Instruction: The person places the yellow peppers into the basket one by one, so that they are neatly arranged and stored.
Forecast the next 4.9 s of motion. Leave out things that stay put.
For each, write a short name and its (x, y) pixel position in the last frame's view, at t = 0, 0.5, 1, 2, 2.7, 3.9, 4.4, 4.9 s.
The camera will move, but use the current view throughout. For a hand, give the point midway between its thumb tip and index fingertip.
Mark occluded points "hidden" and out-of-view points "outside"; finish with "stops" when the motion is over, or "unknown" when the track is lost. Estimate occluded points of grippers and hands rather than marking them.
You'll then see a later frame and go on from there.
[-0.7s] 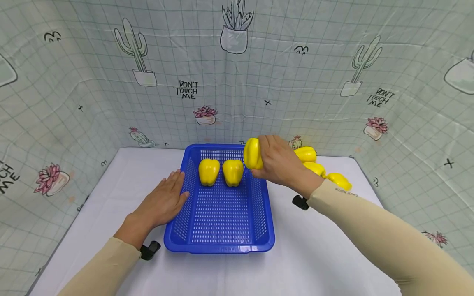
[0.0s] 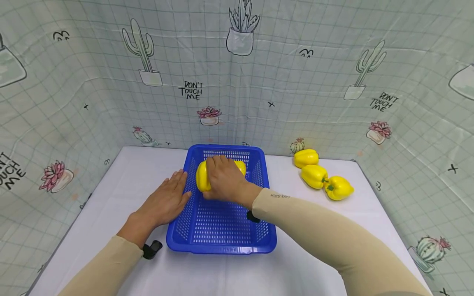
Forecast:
yellow bell pepper: (205, 177) (205, 195) stops
right hand: (208, 177) (209, 196) (210, 197) (209, 196) (208, 196) (207, 197) (207, 197) (209, 192)

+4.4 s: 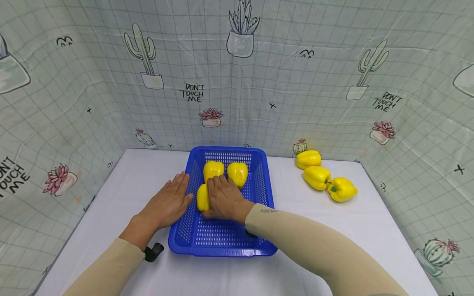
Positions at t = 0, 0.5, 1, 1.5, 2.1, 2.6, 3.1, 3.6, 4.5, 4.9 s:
yellow bell pepper: (342, 190) (342, 190) (342, 190) (342, 190) (342, 190) (341, 190) (340, 190) (339, 190) (320, 199) (314, 198)
right hand: (209, 199) (211, 193) (229, 175) (277, 164) (331, 182) (341, 189) (340, 189) (341, 187) (321, 199) (315, 198)

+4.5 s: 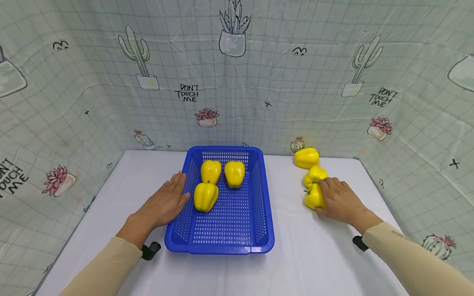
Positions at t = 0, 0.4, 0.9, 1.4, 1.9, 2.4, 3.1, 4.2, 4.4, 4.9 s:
yellow bell pepper: (315, 197) (310, 196) (308, 199) (305, 200) (304, 199) (303, 196) (294, 183) (234, 189) (234, 190) (232, 196)
right hand: (318, 197) (312, 196) (311, 199) (310, 197) (305, 198) (305, 196) (296, 183) (238, 190) (237, 192) (235, 197)

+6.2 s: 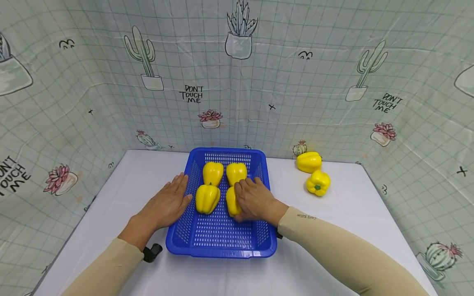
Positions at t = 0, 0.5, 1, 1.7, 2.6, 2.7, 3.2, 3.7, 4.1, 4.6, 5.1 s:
yellow bell pepper: (318, 183) (318, 183) (318, 183) (318, 183) (318, 183) (318, 183) (317, 184) (308, 186) (295, 186) (296, 191) (296, 193)
right hand: (238, 203) (238, 203) (237, 202) (244, 185) (316, 180) (320, 180) (318, 178) (310, 186) (297, 188) (298, 192) (300, 193)

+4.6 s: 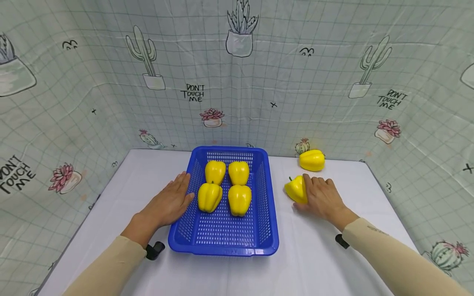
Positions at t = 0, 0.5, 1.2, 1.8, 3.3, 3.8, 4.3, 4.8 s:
yellow bell pepper: (297, 190) (297, 191) (295, 192) (295, 192) (229, 183) (206, 209) (203, 220) (201, 224)
right hand: (300, 191) (303, 192) (297, 191) (297, 192) (233, 184) (209, 209) (206, 219) (203, 224)

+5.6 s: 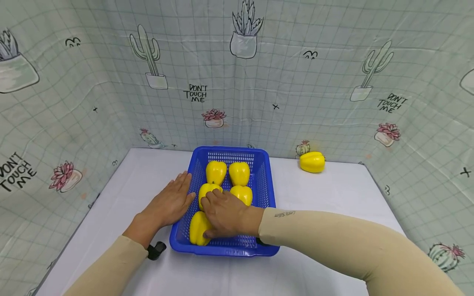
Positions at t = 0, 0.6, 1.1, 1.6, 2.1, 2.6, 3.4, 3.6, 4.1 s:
right hand: (208, 220) (231, 193) (283, 162) (313, 162) (312, 162) (313, 163) (310, 170) (307, 170) (307, 167)

